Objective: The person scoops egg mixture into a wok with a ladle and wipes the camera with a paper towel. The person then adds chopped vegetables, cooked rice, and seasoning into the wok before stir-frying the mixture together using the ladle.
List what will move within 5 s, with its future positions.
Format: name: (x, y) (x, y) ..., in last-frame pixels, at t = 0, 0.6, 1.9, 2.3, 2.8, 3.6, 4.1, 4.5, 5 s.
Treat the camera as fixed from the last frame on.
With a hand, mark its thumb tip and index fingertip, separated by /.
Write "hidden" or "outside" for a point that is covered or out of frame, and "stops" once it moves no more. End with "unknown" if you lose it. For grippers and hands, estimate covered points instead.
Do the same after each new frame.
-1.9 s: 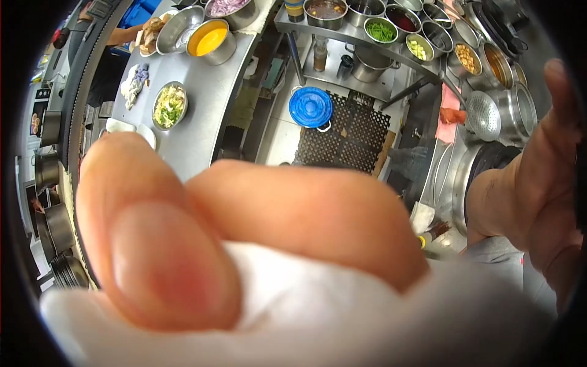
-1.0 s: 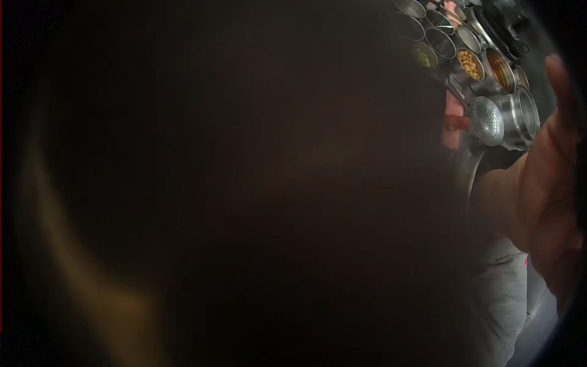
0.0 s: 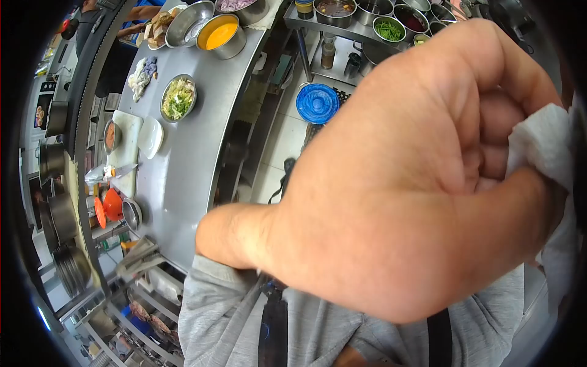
white paper towel: (546, 161) (548, 149) (315, 78) (330, 155) (447, 313) (163, 287) (213, 240) (168, 242) (123, 212)
left hand: (164, 24)/(308, 30) (203, 22)/(331, 61) unknown

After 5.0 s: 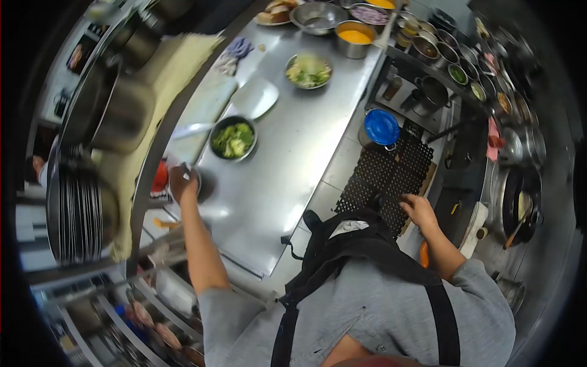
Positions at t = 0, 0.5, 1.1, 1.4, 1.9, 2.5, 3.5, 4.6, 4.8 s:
long steel ladle with wooden handle: (521, 222) (521, 222) (524, 220) (532, 211) (532, 205) (521, 210) (532, 186) (524, 228) (522, 234)
steel ingredient bowl: (308, 71) (308, 71) (308, 71) (308, 71) (308, 71) (308, 71) (336, 77) (552, 196) (540, 207)
left hand: (194, 167)/(185, 162) (392, 172)/(392, 163) (487, 161)/(489, 159) (526, 186)/(527, 186) (525, 179)/(528, 181) (381, 89)/(380, 92) (326, 96)/(322, 94) (543, 185)/(543, 184) (530, 197)/(530, 197)
right hand: (401, 202)/(403, 194) (490, 209)/(492, 206) (505, 243)/(511, 242) (515, 225)/(519, 228) (515, 224)/(518, 227) (503, 226)/(508, 227) (505, 195)/(509, 197) (500, 252)/(509, 251) (498, 260)/(507, 258)

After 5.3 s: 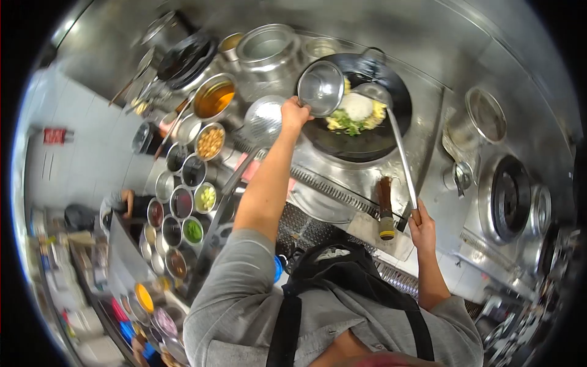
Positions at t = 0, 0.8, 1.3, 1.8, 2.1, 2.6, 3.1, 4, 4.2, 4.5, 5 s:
long steel ladle with wooden handle: (398, 138) (357, 137) (393, 163) (416, 168) (408, 158) (411, 157) (391, 171) (367, 146) (375, 145) (382, 128) (367, 125)
steel ingredient bowl: (321, 88) outside outside outside outside outside outside hidden hidden hidden hidden
seasoning bottle with yellow label: (164, 287) (164, 287) (162, 284) (132, 278) (181, 198) (295, 119) (190, 252) (160, 285) stops
left hand: (307, 104)/(304, 105) (239, 363)/(241, 361) (169, 278)/(160, 286) (142, 274)/(128, 272) (190, 202)/(177, 182) (293, 135)/(283, 113) (208, 244)/(194, 238) (174, 277)/(172, 285) (220, 264)/(217, 264) (264, 182)/(253, 174) (276, 178)/(265, 168)
right hand: (414, 217)/(419, 198) (368, 196)/(378, 176) (398, 229)/(412, 208) (406, 234)/(421, 215) (405, 220)/(416, 202) (408, 230)/(418, 213) (385, 226)/(399, 210) (386, 203)/(393, 181) (388, 214)/(396, 193) (395, 197)/(402, 175) (387, 187)/(393, 166)

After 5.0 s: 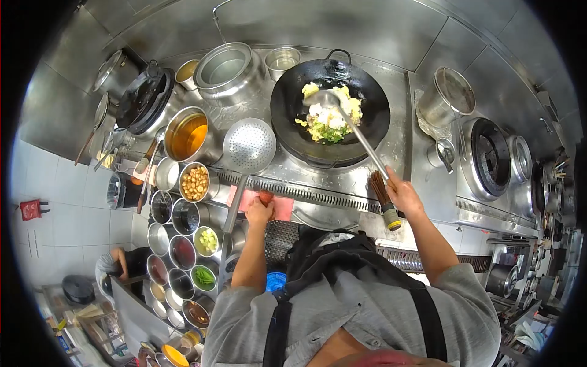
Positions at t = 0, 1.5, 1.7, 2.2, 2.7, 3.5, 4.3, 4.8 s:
long steel ladle with wooden handle: (356, 131) (364, 151) (370, 183) (370, 166) (355, 77) (346, 65) (330, 84) (334, 72)
black wok: (330, 113) (324, 134) (323, 127) (327, 111) (329, 107) stops
reddish-brown cloth: (265, 197) (304, 204) (301, 186) (304, 162) (304, 155) stops
left hand: (273, 202)/(258, 195) (306, 197)/(305, 187) (305, 179)/(304, 172) (308, 158)/(308, 151) (309, 152)/(308, 146) stops
right hand: (389, 185)/(389, 164) (396, 215)/(397, 194) (415, 246)/(416, 224) (395, 226)/(397, 205) (380, 42)/(386, 47) (383, 32)/(389, 39) (356, 51)/(365, 58) (362, 40)/(368, 47)

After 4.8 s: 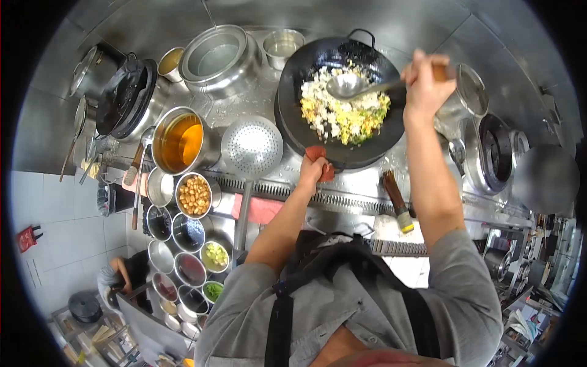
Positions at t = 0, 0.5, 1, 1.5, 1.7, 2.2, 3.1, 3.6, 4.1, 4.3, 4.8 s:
long steel ladle with wooden handle: (381, 86) (409, 107) (387, 93) (363, 93) (364, 100) (381, 121) (404, 84) (458, 156) (440, 170) (407, 146) (415, 133)
black wok: (341, 101) (345, 100) (344, 100) (341, 100) (339, 104) (341, 101) (345, 99) (340, 155) (345, 160) (350, 128) (344, 128)
reddish-brown cloth: (320, 162) (320, 162) (321, 163) (321, 162) (322, 163) (321, 162) (320, 163) (323, 221) (315, 233) (325, 187) (325, 198)
left hand: (324, 159)/(323, 154) (325, 159)/(324, 152) (324, 158)/(322, 152) (325, 157)/(322, 152) (325, 158)/(323, 152) (326, 160)/(323, 152) (325, 157)/(322, 150) (330, 208)/(330, 201) (320, 225)/(317, 212) (328, 186)/(328, 179) (326, 193)/(325, 183)
right hand: (422, 53)/(427, 62) (435, 86)/(438, 93) (426, 67)/(432, 76) (411, 66)/(418, 81) (395, 67)/(401, 80) (436, 95)/(438, 105) (425, 54)/(431, 64) (515, 29)/(514, 43) (514, 90)/(511, 107) (435, 77)/(443, 91) (443, 69)/(447, 80)

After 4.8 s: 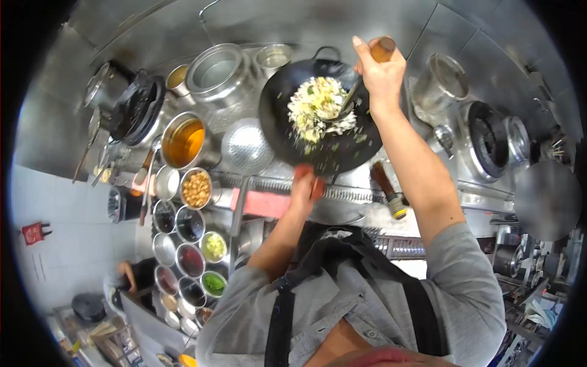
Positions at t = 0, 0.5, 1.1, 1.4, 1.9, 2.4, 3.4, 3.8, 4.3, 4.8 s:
long steel ladle with wooden handle: (354, 90) (340, 72) (343, 57) (346, 61) (363, 58) (356, 70) (339, 73) (352, 96) (345, 100) (341, 92)
black wok: (321, 117) (321, 96) (323, 96) (323, 97) (325, 96) (323, 98) (321, 98) (325, 112) (324, 112) (320, 111)
reddish-brown cloth: (310, 181) (310, 153) (308, 153) (309, 154) (308, 154) (308, 155) (309, 153) (309, 167) (306, 163) (311, 170)
left hand: (310, 177)/(309, 167) (312, 148)/(311, 142) (311, 149)/(311, 143) (312, 149)/(310, 142) (311, 149)/(310, 143) (311, 149)/(310, 143) (312, 149)/(312, 145) (311, 167)/(311, 163) (310, 160)/(309, 154) (312, 171)/(311, 163)
right hand: (361, 34)/(371, 43) (363, 29)/(370, 36) (362, 16)/(370, 23) (349, 30)/(356, 37) (375, 29)/(380, 35) (370, 47)/(376, 55) (352, 28)/(360, 34) (367, 10)/(378, 20) (353, 36)/(365, 45) (350, 36)/(361, 44)

